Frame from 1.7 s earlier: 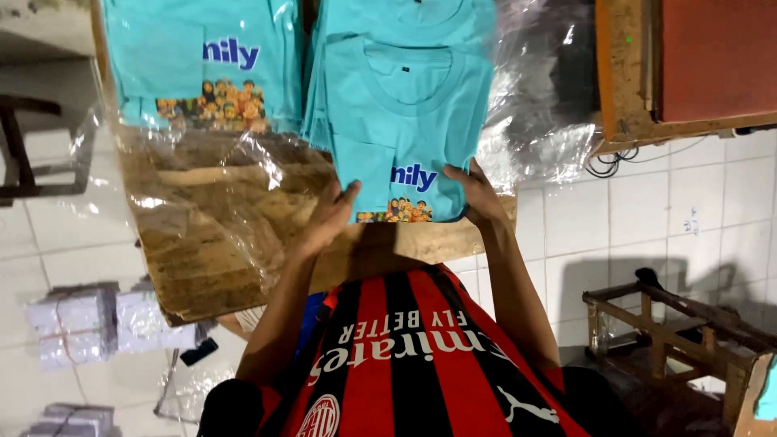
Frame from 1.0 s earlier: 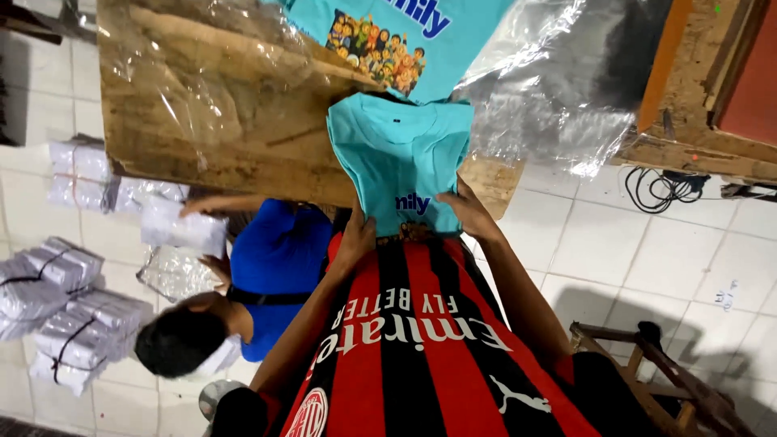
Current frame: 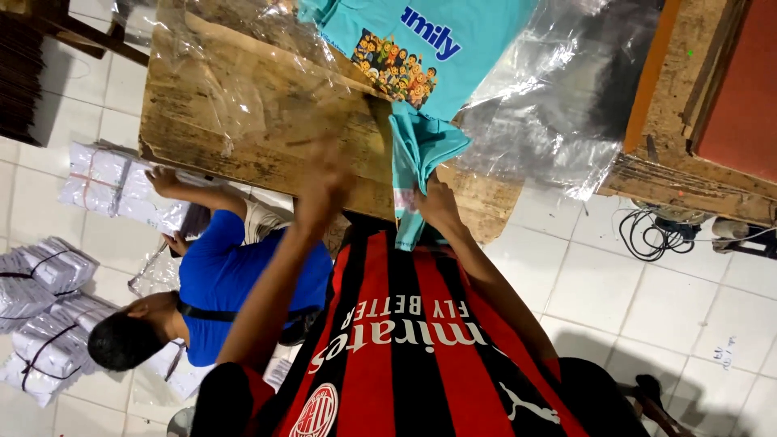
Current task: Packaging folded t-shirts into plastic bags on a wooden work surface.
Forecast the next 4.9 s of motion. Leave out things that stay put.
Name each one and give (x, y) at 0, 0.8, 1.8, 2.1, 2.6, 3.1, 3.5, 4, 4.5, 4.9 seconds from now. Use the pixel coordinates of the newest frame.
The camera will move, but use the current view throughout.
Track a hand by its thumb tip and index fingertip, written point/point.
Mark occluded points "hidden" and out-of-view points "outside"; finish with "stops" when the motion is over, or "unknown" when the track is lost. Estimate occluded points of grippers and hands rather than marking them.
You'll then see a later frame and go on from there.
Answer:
folded turquoise t-shirt: (419, 164) (396, 160) (297, 97) (279, 104) (258, 99) (278, 104) (276, 104) (262, 106) (268, 103) (268, 104)
clear plastic bag: (231, 75) (253, 66) (280, 87) (294, 93) (299, 101) (307, 110) stops
left hand: (351, 172)/(355, 147) (288, 85)/(285, 102) (307, 175)/(277, 135) (256, 117)/(236, 111) (265, 148)/(256, 140) (237, 137)/(250, 145) (245, 136)/(243, 138) (247, 145)/(218, 131) (321, 168)/(323, 155) (246, 175)/(253, 193)
right hand: (408, 183)/(423, 181) (414, 192)/(415, 164) (322, 141)/(320, 105) (324, 138)/(320, 105) (271, 127)/(273, 67) (270, 165)/(270, 145) (264, 139)/(245, 108) (273, 116)/(259, 87) (270, 99)/(268, 64) (363, 171)/(360, 171)

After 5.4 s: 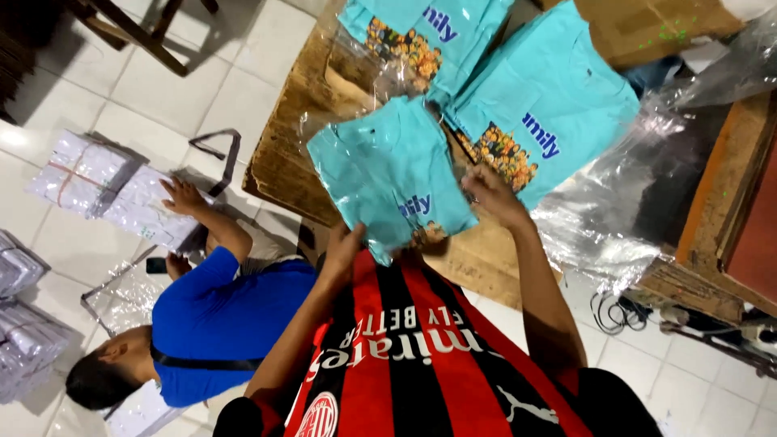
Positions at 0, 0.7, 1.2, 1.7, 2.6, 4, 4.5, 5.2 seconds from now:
folded turquoise t-shirt: (390, 177) (388, 188) (380, 182) (438, 182) (371, 149) (377, 170) (382, 163) (378, 177)
clear plastic bag: (386, 172) (383, 182) (376, 176) (438, 176) (371, 143) (372, 162) (375, 155) (374, 168)
left hand: (366, 224)/(364, 224) (362, 229)/(327, 206) (359, 242)/(330, 208) (375, 224)/(374, 196) (308, 166)/(298, 148) (416, 219)/(411, 219) (418, 227)/(412, 225) (344, 235)/(336, 245)
right hand: (463, 181)/(463, 180) (456, 206)/(460, 191) (444, 210)/(455, 203) (491, 126)/(496, 137) (429, 190)/(433, 194) (394, 224)/(395, 206) (370, 161)/(374, 134) (459, 156)/(460, 153)

